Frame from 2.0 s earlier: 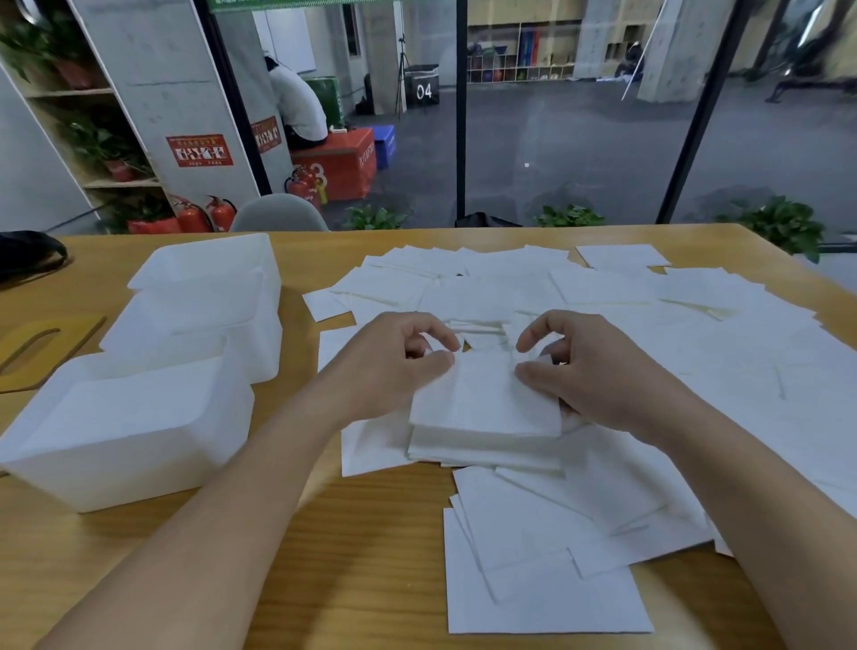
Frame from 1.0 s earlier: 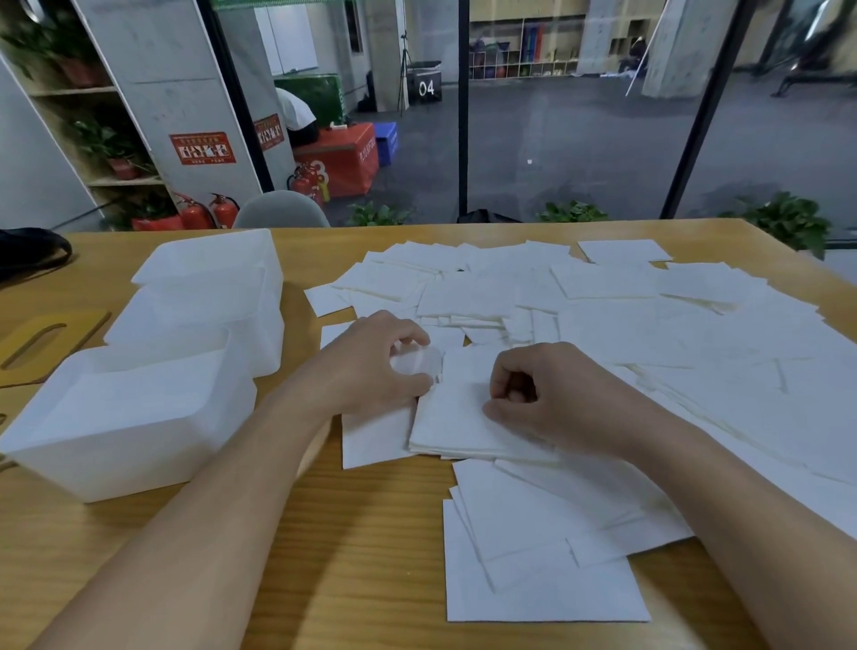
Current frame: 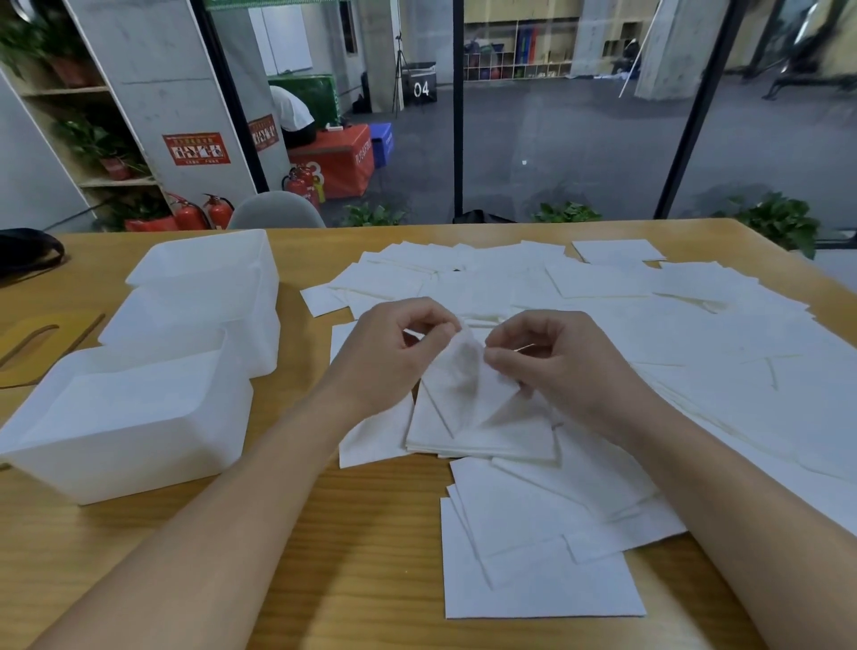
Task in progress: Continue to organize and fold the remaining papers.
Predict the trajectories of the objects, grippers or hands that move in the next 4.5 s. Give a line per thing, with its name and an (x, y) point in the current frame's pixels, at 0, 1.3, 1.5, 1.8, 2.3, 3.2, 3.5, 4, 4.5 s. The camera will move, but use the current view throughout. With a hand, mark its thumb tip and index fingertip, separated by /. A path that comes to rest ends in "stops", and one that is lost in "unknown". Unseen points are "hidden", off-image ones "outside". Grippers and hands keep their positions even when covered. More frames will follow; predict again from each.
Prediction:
white paper napkin: (469, 382) (482, 406) (479, 411) (479, 411) (479, 411) hidden hidden hidden hidden
white paper napkin: (376, 432) (376, 432) (376, 432) (374, 430) (392, 391) (478, 408) (482, 409) (472, 412) (472, 412)
left hand: (446, 324)/(457, 334) (440, 377)/(438, 353) (403, 371)/(407, 363) (393, 398)/(417, 386) (398, 342)/(405, 344) (443, 363)/(445, 357) (437, 367)/(441, 363) (417, 363)/(411, 345) (407, 344)/(410, 352)
right hand: (492, 351)/(496, 352) (513, 390)/(510, 374) (510, 383)/(514, 368) (494, 395)/(499, 387) (494, 397)/(498, 391) (510, 374)/(511, 360) (515, 381)/(515, 372) (491, 399)/(496, 406) (491, 398)/(495, 404)

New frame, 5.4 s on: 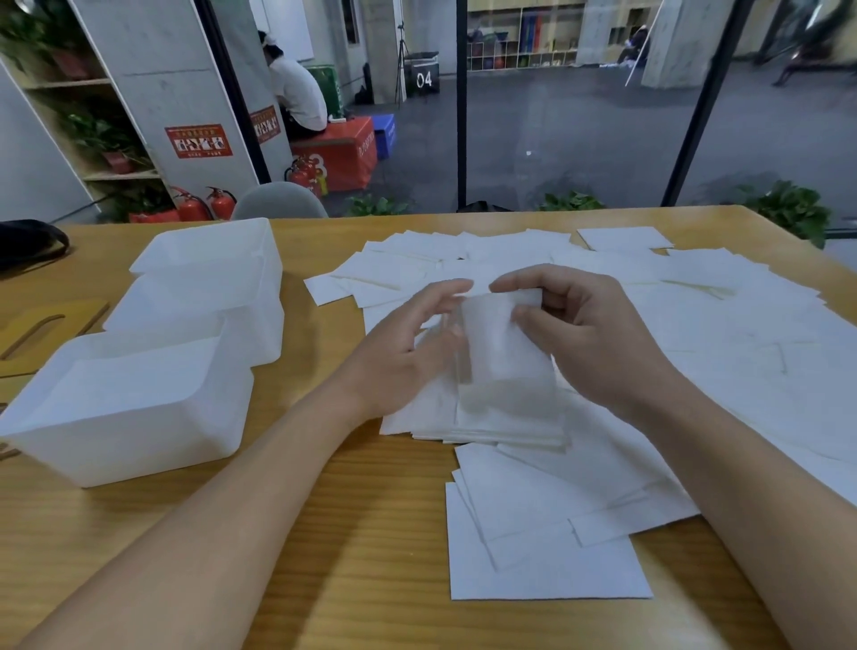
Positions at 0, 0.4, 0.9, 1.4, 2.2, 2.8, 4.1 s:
white paper napkin: (502, 342) (494, 348) (487, 387) (486, 392) hidden hidden hidden
white paper napkin: (418, 405) (385, 420) (385, 420) (377, 418) (487, 383) (488, 373) (487, 391)
left hand: (459, 321)/(473, 292) (445, 320)/(446, 332) (437, 348)/(446, 351) (399, 361)/(428, 361) (438, 329)/(449, 327) (459, 347)/(461, 311) (408, 305)/(416, 312)
right hand: (525, 311)/(500, 294) (544, 326)/(525, 317) (539, 373)/(523, 361) (526, 367)/(516, 365) (505, 295)/(493, 324) (515, 342)/(509, 338) (497, 326)/(500, 309)

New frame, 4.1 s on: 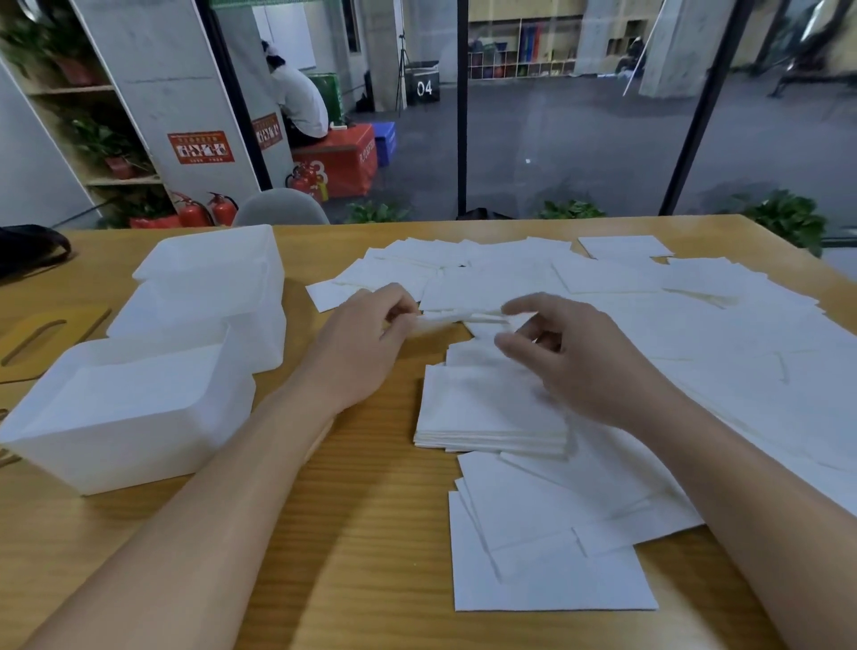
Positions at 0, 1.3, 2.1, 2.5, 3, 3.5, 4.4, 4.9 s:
stack of white paper napkins: (491, 410) (491, 410) (493, 410) (508, 377) (508, 455) (506, 451) (499, 457) (296, 491)
white paper napkin: (435, 323) (490, 396) hidden hidden hidden hidden hidden hidden
left hand: (411, 313)/(420, 319) (464, 358)/(463, 365) (474, 404)/(449, 383) (468, 363)/(471, 340) (462, 435)/(438, 342) (473, 436)/(439, 327) (457, 416)/(440, 356) (235, 439)/(193, 397)
right hand: (501, 335)/(503, 318) (519, 375)/(528, 371) (511, 412)/(525, 393) (528, 368)/(525, 343) (528, 420)/(543, 369) (562, 358)/(549, 356) (533, 441)/(553, 389) (411, 431)/(445, 427)

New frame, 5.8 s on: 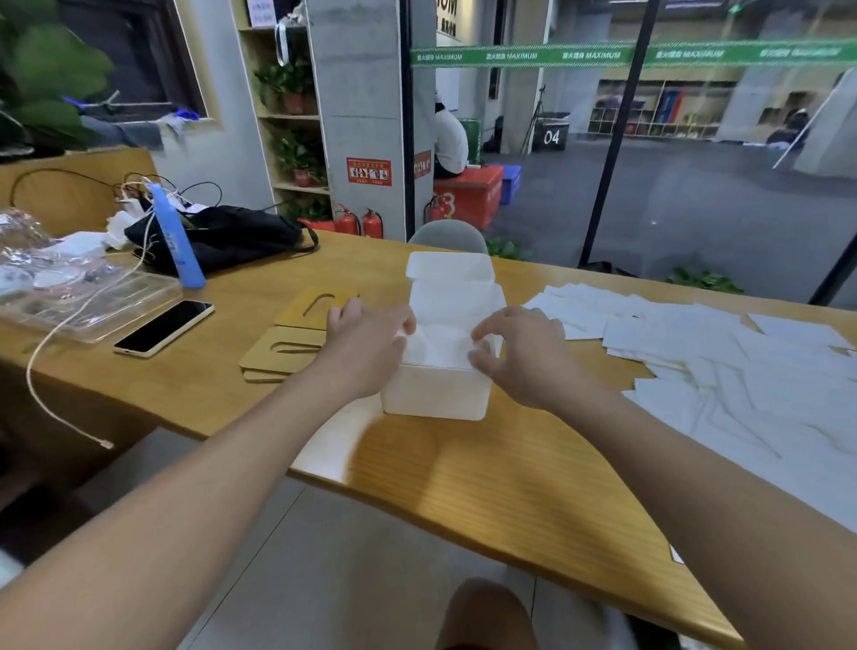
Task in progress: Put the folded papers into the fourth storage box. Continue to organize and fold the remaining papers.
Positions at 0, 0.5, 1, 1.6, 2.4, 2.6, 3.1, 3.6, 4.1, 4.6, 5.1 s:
white paper napkin: hidden hidden hidden (760, 505) (744, 429) (754, 394) (720, 420) (712, 444) (719, 451) stops
white paper napkin: hidden hidden hidden hidden hidden hidden hidden hidden (672, 388) (689, 376) (720, 355)
left hand: (396, 329)/(409, 330) (441, 336)/(438, 339) (667, 444)/(670, 448) (717, 483)/(709, 461) (705, 363)/(676, 379) (690, 343)/(686, 351) (633, 389)/(676, 383) (639, 370)/(651, 375) (661, 375)/(654, 376) (656, 346)/(656, 352) (672, 328)/(656, 300)
right hand: (473, 347)/(474, 336) (470, 354)/(476, 330) (690, 468)/(692, 446) (744, 527)/(739, 499) (744, 417)/(751, 426) (756, 375)/(747, 371) (787, 393)/(750, 385) (724, 433)/(720, 413) (713, 431)/(709, 415) (718, 424)/(718, 405) (721, 392)/(716, 378)

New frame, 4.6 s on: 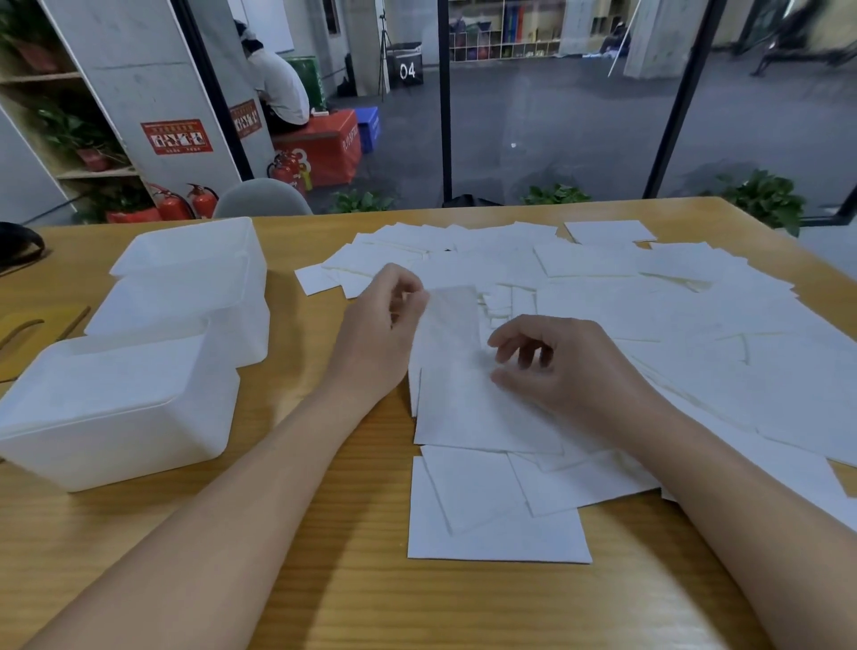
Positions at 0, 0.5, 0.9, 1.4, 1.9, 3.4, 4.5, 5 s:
white paper napkin: (446, 328) (457, 298) (482, 383) (490, 415) (487, 419) (487, 419) hidden hidden
white paper napkin: hidden hidden hidden hidden (450, 343) (491, 361) (484, 413) (484, 413)
left hand: (425, 294)/(426, 302) (420, 271)/(399, 238) (460, 343)/(459, 318) (450, 366)/(445, 355) (454, 335)/(440, 322) (453, 328)/(455, 329) (451, 325)/(445, 326) (460, 325)/(447, 302)
right hand: (501, 373)/(495, 351) (493, 335)/(485, 320) (538, 356)/(516, 346) (535, 392)/(525, 371) (507, 385)/(505, 384) (521, 335)/(523, 323) (504, 392)/(506, 391) (502, 392)/(504, 390)

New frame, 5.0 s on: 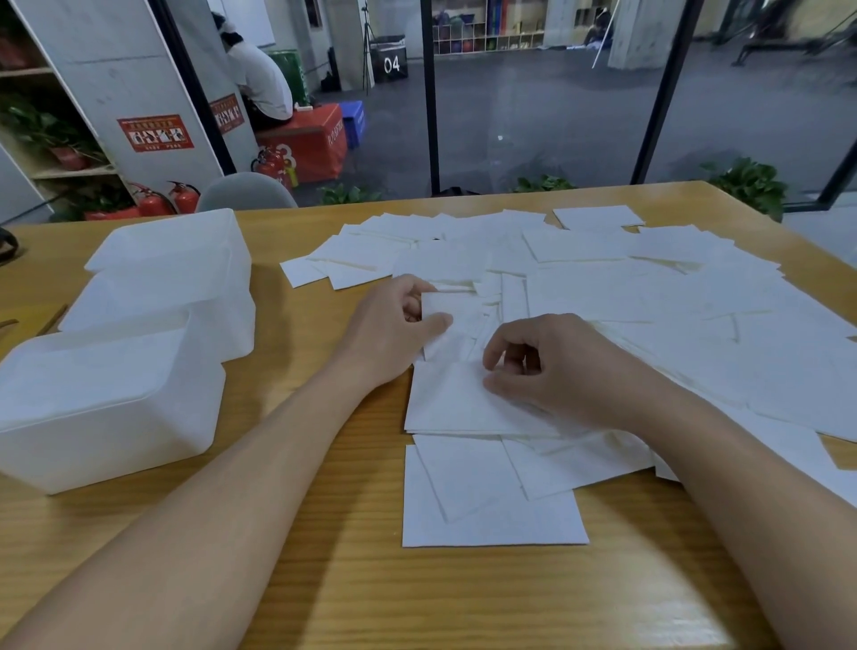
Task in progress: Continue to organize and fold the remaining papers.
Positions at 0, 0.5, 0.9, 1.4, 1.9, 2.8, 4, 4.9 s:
white paper napkin: (453, 323) (407, 295) (464, 301) (473, 389) (480, 397) (475, 408) (475, 408) hidden
white paper napkin: hidden (405, 348) hidden hidden hidden (409, 334) (481, 371) (479, 398)
left hand: (450, 312)/(436, 289) (378, 271)/(379, 276) (431, 301)/(430, 290) (446, 352)/(448, 335) (446, 366)/(447, 337) (393, 299)/(393, 300) (448, 346)/(454, 329) (440, 314)/(432, 322)
right hand: (494, 377)/(496, 375) (492, 383)/(495, 374) (522, 285)/(527, 277) (511, 360)/(512, 348) (514, 367)/(517, 352) (491, 386)/(496, 380) (523, 355)/(512, 341) (491, 369)/(501, 369)

